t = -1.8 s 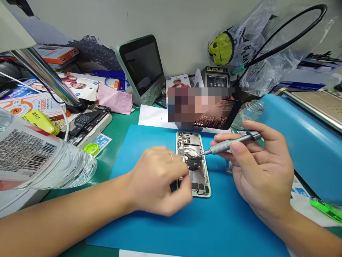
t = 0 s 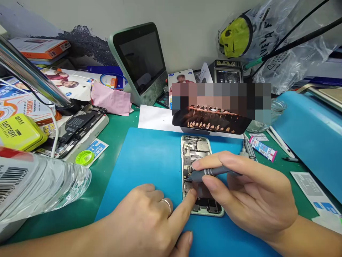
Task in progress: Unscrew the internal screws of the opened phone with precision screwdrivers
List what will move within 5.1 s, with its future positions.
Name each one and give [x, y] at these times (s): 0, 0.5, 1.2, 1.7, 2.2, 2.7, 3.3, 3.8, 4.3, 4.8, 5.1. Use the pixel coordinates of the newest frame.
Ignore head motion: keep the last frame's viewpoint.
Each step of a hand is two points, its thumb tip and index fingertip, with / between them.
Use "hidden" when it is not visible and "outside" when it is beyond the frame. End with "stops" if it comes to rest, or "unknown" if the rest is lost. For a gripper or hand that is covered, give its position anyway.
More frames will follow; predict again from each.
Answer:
gray precision screwdriver: [211, 172] [208, 173] [204, 178] [203, 178] [201, 178] [201, 179] [198, 177] [199, 179] [201, 183] [206, 186] [203, 187]
left hand: [186, 227]/[194, 191] [187, 226]/[193, 190] [188, 225]/[192, 194] [188, 224]/[193, 194] [188, 228]/[194, 191] [188, 228]/[194, 192] [190, 228]/[193, 188] [189, 230]/[192, 191] [189, 228]/[193, 195] [192, 227]/[194, 198] [192, 229]/[193, 201]
right hand: [206, 175]/[218, 156] [203, 175]/[209, 152] [211, 186]/[201, 167] [216, 181]/[202, 167] [219, 172]/[198, 164] [219, 180]/[199, 167] [211, 178]/[209, 167] [206, 181]/[204, 165] [208, 189]/[208, 177] [212, 189]/[208, 182] [204, 193]/[205, 185]

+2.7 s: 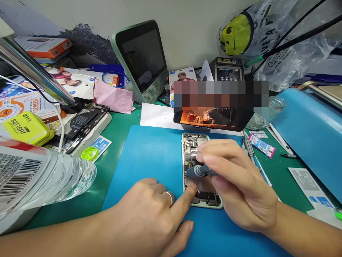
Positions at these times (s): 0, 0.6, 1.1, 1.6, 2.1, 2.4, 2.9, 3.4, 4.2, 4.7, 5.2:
gray precision screwdriver: [201, 171] [198, 170] [199, 171] [201, 175] [205, 177] [203, 179] [204, 177] [204, 175] [204, 175] [206, 176] [206, 173]
left hand: [189, 219]/[195, 186] [190, 219]/[193, 182] [190, 220]/[193, 185] [189, 219]/[193, 189] [192, 218]/[194, 191] [192, 219]/[194, 195] [187, 217]/[193, 190] stops
right hand: [218, 173]/[198, 159] [211, 172]/[208, 159] [206, 174]/[203, 157] [207, 182]/[207, 168] [211, 181]/[207, 172] [203, 185]/[205, 176] [202, 182]/[206, 172] [209, 177]/[206, 168] [208, 178]/[205, 166] [212, 179]/[210, 169] [209, 177]/[209, 165]

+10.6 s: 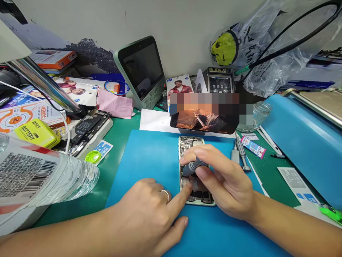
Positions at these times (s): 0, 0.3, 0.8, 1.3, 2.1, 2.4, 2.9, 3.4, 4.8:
gray precision screwdriver: [193, 166] [192, 168] [196, 164] [204, 155] [212, 169] [211, 170] [209, 170] [212, 177] [205, 169]
left hand: [185, 216]/[191, 185] [184, 217]/[191, 185] [185, 217]/[191, 184] [183, 199]/[188, 186] [176, 181]/[178, 188] [168, 167]/[168, 170] [164, 165]/[168, 160] [172, 176]/[175, 165] [177, 190]/[179, 167]
right hand: [201, 171]/[196, 152] [197, 178]/[191, 156] [196, 173]/[205, 147] [202, 162]/[215, 131] [213, 178]/[236, 149] [207, 180]/[238, 151] [203, 177]/[231, 149] [209, 179]/[237, 160] [205, 174]/[220, 148]

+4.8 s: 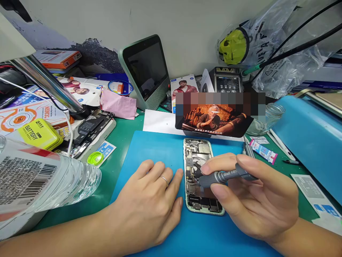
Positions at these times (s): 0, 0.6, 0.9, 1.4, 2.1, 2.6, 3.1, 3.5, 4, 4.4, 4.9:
left hand: [183, 197]/[184, 172] [184, 198]/[184, 172] [182, 195]/[176, 165] [178, 190]/[175, 160] [174, 189]/[172, 162] [177, 194]/[174, 169] [180, 194]/[175, 164] [177, 192]/[173, 166] [177, 194]/[173, 164] [179, 191]/[175, 163] [177, 184]/[173, 169]
right hand: [215, 182]/[239, 157] [216, 184]/[242, 162] [214, 183]/[240, 163] [211, 181]/[229, 159] [211, 179]/[228, 155] [212, 180]/[230, 157] [210, 179]/[230, 158] [211, 181]/[227, 160] [210, 179]/[222, 159] [210, 180]/[227, 159] [212, 179]/[228, 158]

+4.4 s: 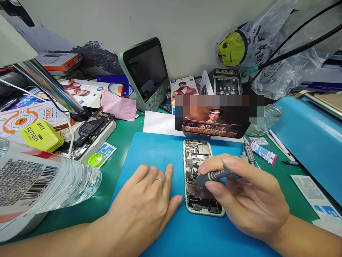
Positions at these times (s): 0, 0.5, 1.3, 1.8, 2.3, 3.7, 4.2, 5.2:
gray precision screwdriver: [213, 176] [213, 177] [213, 176] [218, 180] [234, 186] [220, 193] [213, 194] [205, 193]
left hand: [179, 192]/[175, 164] [177, 184]/[173, 170] [181, 189]/[178, 170] [193, 222]/[196, 199] [195, 244]/[198, 217] [195, 239]/[197, 210] [195, 236]/[195, 207] [194, 234]/[195, 205]
right hand: [209, 181]/[225, 160] [211, 180]/[226, 159] [210, 179]/[224, 158] [213, 181]/[248, 156] [224, 190]/[265, 174] [214, 195]/[240, 183] [209, 193]/[225, 182] [204, 197]/[215, 183]

